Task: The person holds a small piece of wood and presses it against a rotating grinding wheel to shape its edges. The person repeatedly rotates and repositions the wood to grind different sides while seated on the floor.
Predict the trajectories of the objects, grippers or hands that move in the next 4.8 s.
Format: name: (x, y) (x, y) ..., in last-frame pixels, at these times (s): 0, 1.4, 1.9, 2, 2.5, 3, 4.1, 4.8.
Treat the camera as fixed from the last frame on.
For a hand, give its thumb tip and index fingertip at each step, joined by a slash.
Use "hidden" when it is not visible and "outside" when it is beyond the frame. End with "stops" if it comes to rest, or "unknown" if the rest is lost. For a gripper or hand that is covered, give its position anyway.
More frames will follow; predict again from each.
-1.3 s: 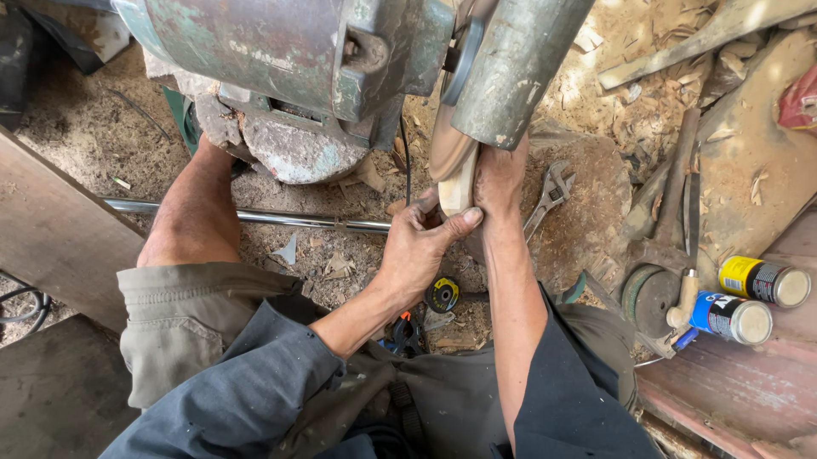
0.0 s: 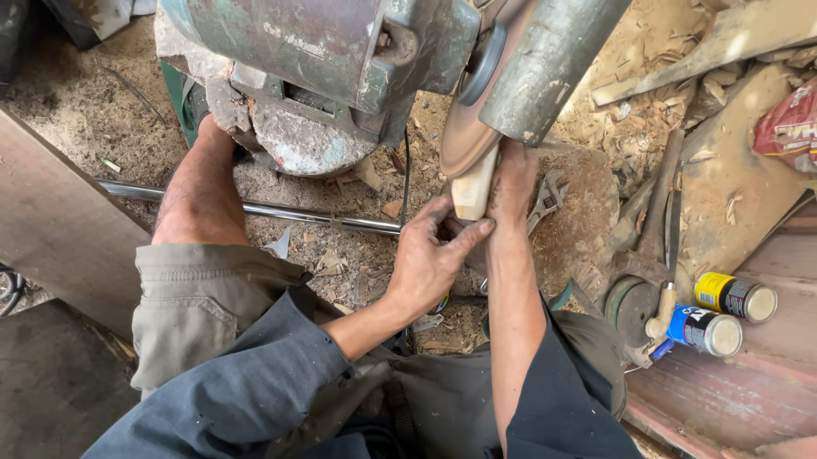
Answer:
small curved piece of pale wood: (474, 186) (500, 232) (476, 207) (474, 197) (471, 190) (467, 204) (457, 194) (459, 197)
left hand: (489, 228)/(476, 205) (445, 239)/(473, 193) (455, 221)/(458, 178) (455, 220)/(458, 174) (484, 223)/(466, 189) (480, 237)/(474, 212) (467, 231)/(466, 204) (463, 223)/(467, 223)
right hand: (508, 132)/(484, 135) (495, 195)/(471, 224) (508, 204)/(500, 178) (503, 197)/(496, 169) (497, 173)/(493, 155) (495, 165)/(488, 170) (489, 152)/(478, 126) (485, 159)/(482, 128)

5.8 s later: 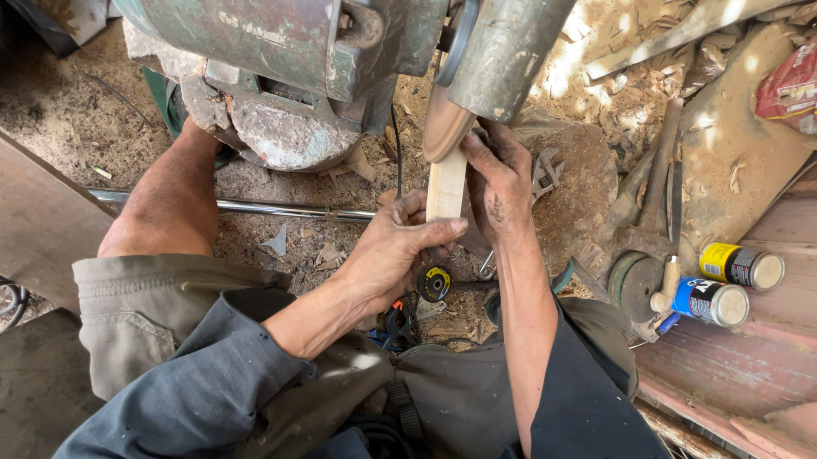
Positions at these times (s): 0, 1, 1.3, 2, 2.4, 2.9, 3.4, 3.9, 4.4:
small curved piece of pale wood: (446, 186) (447, 179) (463, 186) (473, 191) (456, 176) (446, 171) (449, 177) (453, 189) (457, 204)
left hand: (459, 226)/(457, 203) (440, 213)/(445, 207) (465, 257)/(434, 212) (431, 234)/(433, 183) (417, 214)/(406, 167) (396, 192)/(410, 148) (450, 215)/(439, 165) (471, 242)/(464, 216) (476, 246)/(467, 246)
right hand: (469, 143)/(464, 111) (468, 136)/(469, 101) (484, 188)/(478, 150) (481, 189)/(506, 171) (487, 184)/(475, 160) (487, 182)/(480, 151) (480, 174)/(476, 150) (479, 160)/(476, 144) (482, 146)/(481, 135)

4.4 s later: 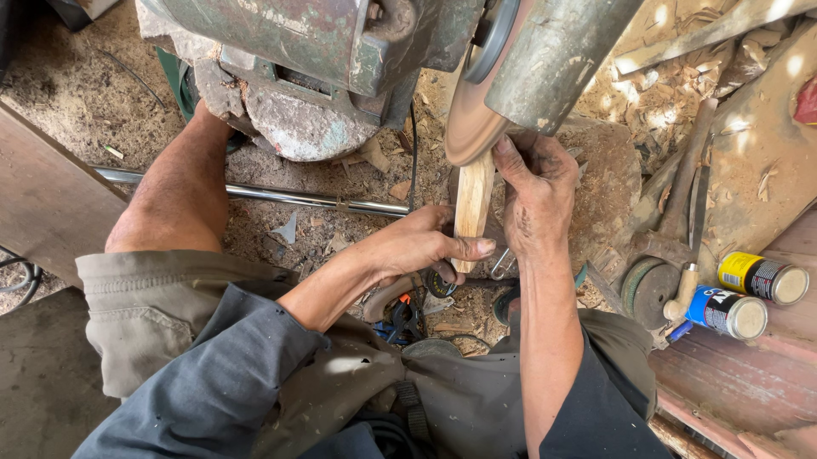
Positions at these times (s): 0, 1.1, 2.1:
small curved piece of pale wood: (474, 204) (479, 182) (466, 192)
left hand: (491, 249)/(481, 247) (483, 259)/(471, 212) (476, 253)/(465, 214)
right hand: (504, 146)/(502, 135) (492, 192)/(499, 128) (485, 177)/(492, 122)

